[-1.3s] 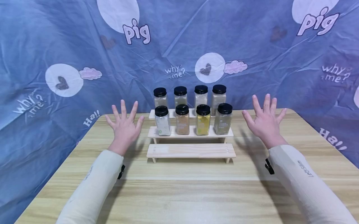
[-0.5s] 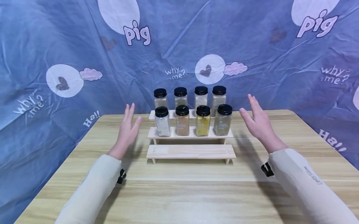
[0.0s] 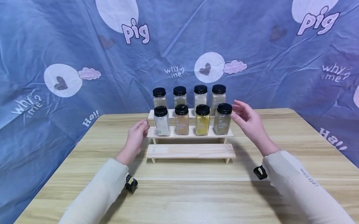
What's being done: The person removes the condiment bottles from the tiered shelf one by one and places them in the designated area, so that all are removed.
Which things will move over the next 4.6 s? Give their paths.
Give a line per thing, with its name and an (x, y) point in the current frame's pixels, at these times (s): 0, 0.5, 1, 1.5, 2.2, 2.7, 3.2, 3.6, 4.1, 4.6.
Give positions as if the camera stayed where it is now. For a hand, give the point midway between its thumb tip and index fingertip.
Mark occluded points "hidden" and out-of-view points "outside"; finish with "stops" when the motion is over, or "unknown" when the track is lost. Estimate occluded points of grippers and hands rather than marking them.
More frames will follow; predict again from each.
black-lidded jar of dark olive spice: (223, 119) (223, 119) (223, 119) (223, 119) (224, 118) (233, 112) (241, 109) (246, 106) (248, 107) (250, 109)
left hand: (149, 121) (153, 126) stops
right hand: (238, 107) (230, 114) (228, 115) (228, 114) (230, 114) (239, 108) (247, 104) (251, 102) (254, 102) (256, 104)

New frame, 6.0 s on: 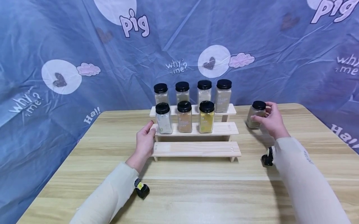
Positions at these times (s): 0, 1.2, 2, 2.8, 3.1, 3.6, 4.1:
right hand: (262, 110) (268, 101) (241, 100) (213, 118) (211, 118) stops

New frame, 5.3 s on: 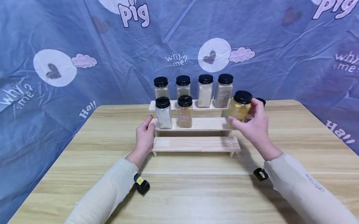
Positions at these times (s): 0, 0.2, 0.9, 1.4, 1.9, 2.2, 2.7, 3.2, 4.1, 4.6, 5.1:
black-lidded jar of yellow spice: (238, 109) (251, 109) (280, 110) (282, 107) (279, 108) (276, 109) (273, 111) stops
right hand: (243, 109) (256, 109) (286, 109) (288, 106) (282, 107) (280, 108) (278, 110) (277, 110) (303, 93) (260, 95) (220, 109)

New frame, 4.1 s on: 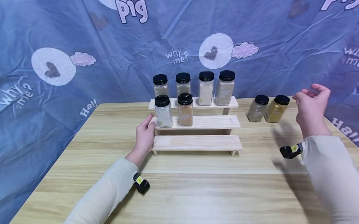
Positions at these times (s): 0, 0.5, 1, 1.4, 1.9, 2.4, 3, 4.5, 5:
black-lidded jar of orange-brown spice: (185, 110) (185, 110) (185, 110) (185, 110) (185, 110) (185, 109) (185, 109) (219, 110) (239, 110)
right hand: (309, 90) (264, 92) (221, 107) (202, 110) (191, 110) (188, 109) (188, 108) (222, 110) (243, 109)

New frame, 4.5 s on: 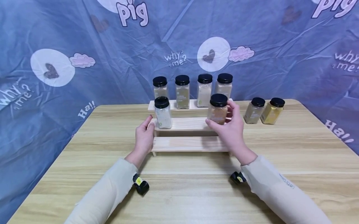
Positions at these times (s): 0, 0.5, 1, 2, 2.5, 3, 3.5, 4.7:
black-lidded jar of orange-brown spice: (217, 111) (236, 111) (255, 113) (263, 118) (263, 120) stops
right hand: (220, 111) (241, 110) (260, 111) (268, 117) (268, 120) (268, 122) (270, 113) (215, 104)

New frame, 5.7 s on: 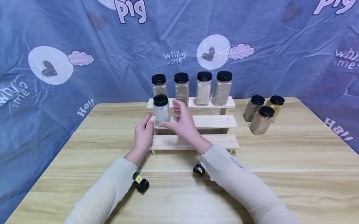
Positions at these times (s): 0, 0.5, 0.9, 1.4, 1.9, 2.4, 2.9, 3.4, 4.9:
black-lidded jar of white seasoning: (162, 110) (161, 110) (162, 110) (162, 110) (164, 110) (168, 111) (181, 111) (198, 112) (255, 120)
right hand: (170, 112) (163, 110) (162, 109) (163, 109) (164, 110) (168, 112) (180, 112) (197, 113) (257, 120)

